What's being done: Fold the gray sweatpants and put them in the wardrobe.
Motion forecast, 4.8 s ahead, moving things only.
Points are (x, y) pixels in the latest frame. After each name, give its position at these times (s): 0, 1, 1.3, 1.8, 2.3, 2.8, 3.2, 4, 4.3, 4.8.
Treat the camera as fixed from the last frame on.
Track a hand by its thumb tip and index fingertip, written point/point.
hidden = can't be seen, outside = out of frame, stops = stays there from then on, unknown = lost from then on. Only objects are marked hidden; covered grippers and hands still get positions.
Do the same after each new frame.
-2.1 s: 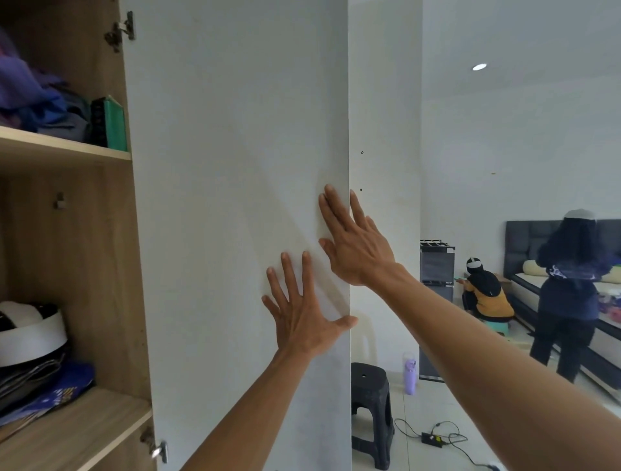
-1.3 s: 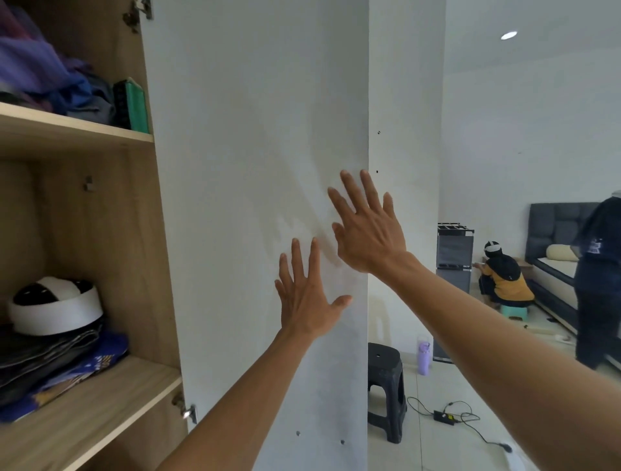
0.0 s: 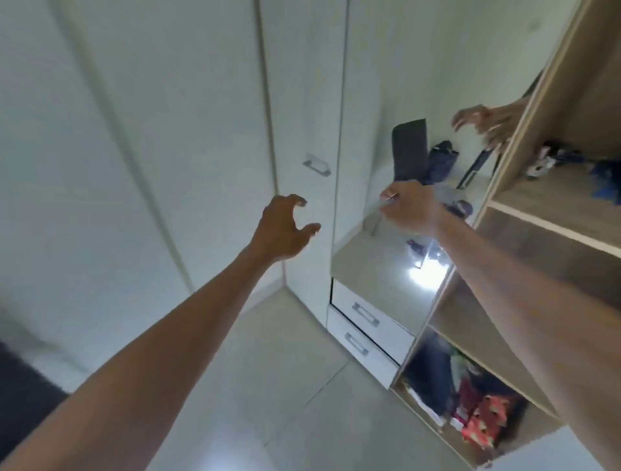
left hand: (319, 227)/(304, 205) outside outside outside outside unknown
right hand: (385, 207)/(381, 198) outside outside outside outside unknown

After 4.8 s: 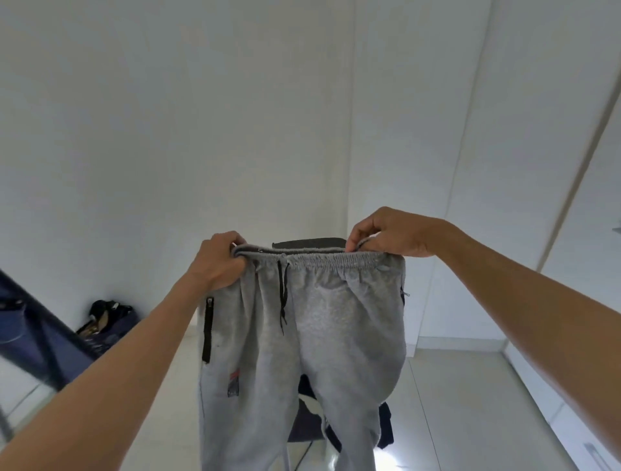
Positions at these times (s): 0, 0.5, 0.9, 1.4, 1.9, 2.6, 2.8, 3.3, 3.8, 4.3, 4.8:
gray sweatpants: (303, 350) (312, 352) (299, 345) (302, 340) (317, 352) (296, 361) (281, 363) (258, 366) (311, 426) (336, 400) (320, 346)
left hand: (237, 258)/(248, 253) (227, 245)/(238, 240) (232, 262)/(229, 263) (268, 236)/(256, 247) (302, 255)/(307, 260) (284, 273)/(275, 259) (264, 266)/(254, 258) (222, 274)/(222, 286) (263, 318)/(270, 330) (289, 329)/(292, 340) (297, 320)/(300, 326)
right hand: (360, 251)/(349, 256) (341, 285)/(344, 272) (361, 233)/(375, 248) (342, 228)/(345, 236) (311, 252)/(308, 250) (316, 279)/(317, 252) (290, 281)/(297, 249) (280, 274)/(287, 259) (334, 337)/(339, 341) (350, 329)/(347, 329) (332, 318)/(331, 321)

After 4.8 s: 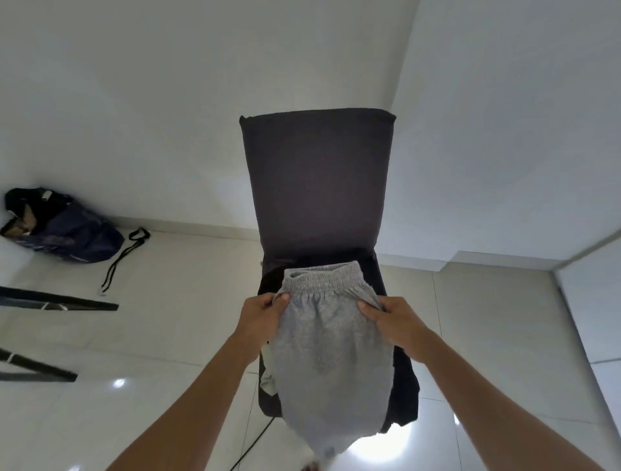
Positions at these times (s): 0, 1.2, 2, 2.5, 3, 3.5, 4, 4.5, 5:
gray sweatpants: (330, 364) (332, 349) (335, 379) (332, 422) outside outside outside outside (335, 374)
left hand: (288, 295)/(293, 306) (299, 369)/(287, 368) (310, 434)/(304, 443) outside outside outside outside outside (324, 352)/(316, 362)
right hand: (357, 301)/(354, 308) (365, 350)/(382, 341) (345, 440)/(361, 427) outside outside outside outside outside (347, 392)/(356, 367)

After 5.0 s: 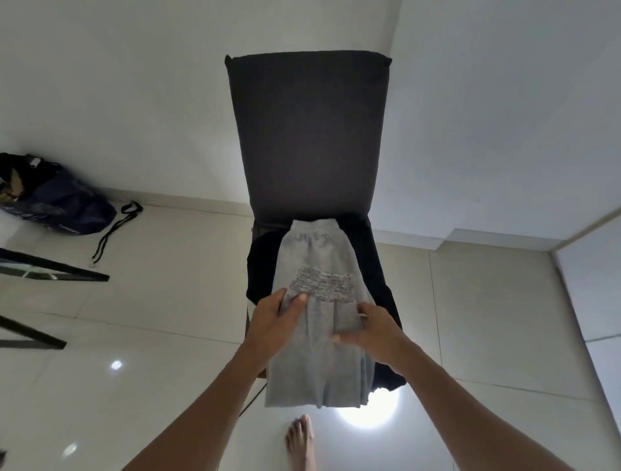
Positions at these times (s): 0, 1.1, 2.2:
gray sweatpants: (318, 320) (317, 294) (322, 315)
left hand: (307, 294)/(300, 309) (295, 283)/(285, 290) (282, 380)/(273, 387)
right hand: (331, 338)/(342, 317) (334, 288)/(350, 283) (363, 381)/(363, 387)

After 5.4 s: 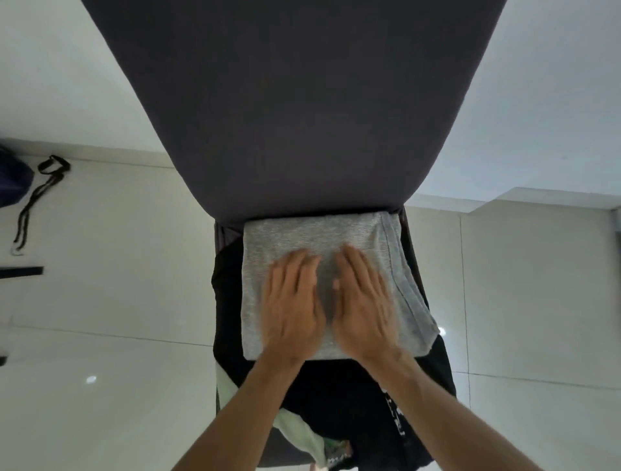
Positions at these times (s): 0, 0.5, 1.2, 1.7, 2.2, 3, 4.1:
gray sweatpants: (328, 286) (330, 294) (333, 297) (338, 289) (332, 288) (340, 316) hidden
left hand: (314, 274)/(314, 257) (302, 311)/(283, 278) (268, 314)/(264, 335) (274, 309)/(270, 312) (296, 295)/(285, 302) (292, 295)/(290, 304) unknown
right hand: (336, 281)/(340, 248) (364, 307)/(380, 274) (407, 351)/(411, 345) (420, 316)/(407, 306) (393, 270)/(374, 286) (401, 328)/(401, 322) unknown

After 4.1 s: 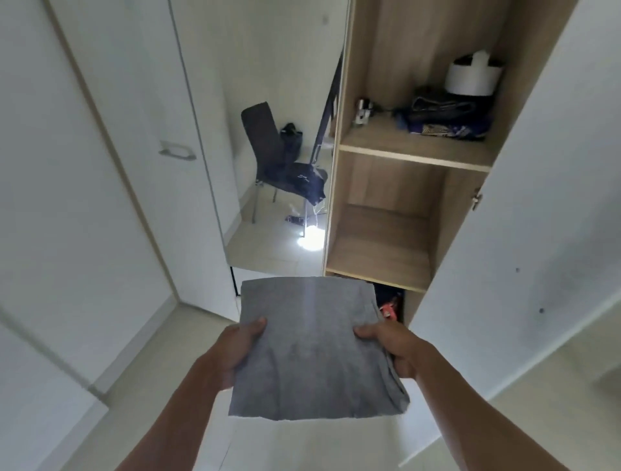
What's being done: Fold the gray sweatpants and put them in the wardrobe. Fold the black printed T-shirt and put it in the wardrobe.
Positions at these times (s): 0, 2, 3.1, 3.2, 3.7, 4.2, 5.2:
gray sweatpants: (312, 350) (386, 220) (384, 220) (384, 219) (389, 213) (389, 213) hidden
left hand: (268, 323)/(274, 340) (364, 197)/(355, 203) (378, 212)/(373, 208) (377, 213)/(373, 209) (377, 211)/(374, 206) (385, 199)/(377, 198) unknown
right hand: (350, 337)/(352, 336) (403, 213)/(409, 215) (391, 213)/(398, 207) (392, 215)/(399, 209) (397, 214)/(407, 206) (420, 209)/(428, 196) outside

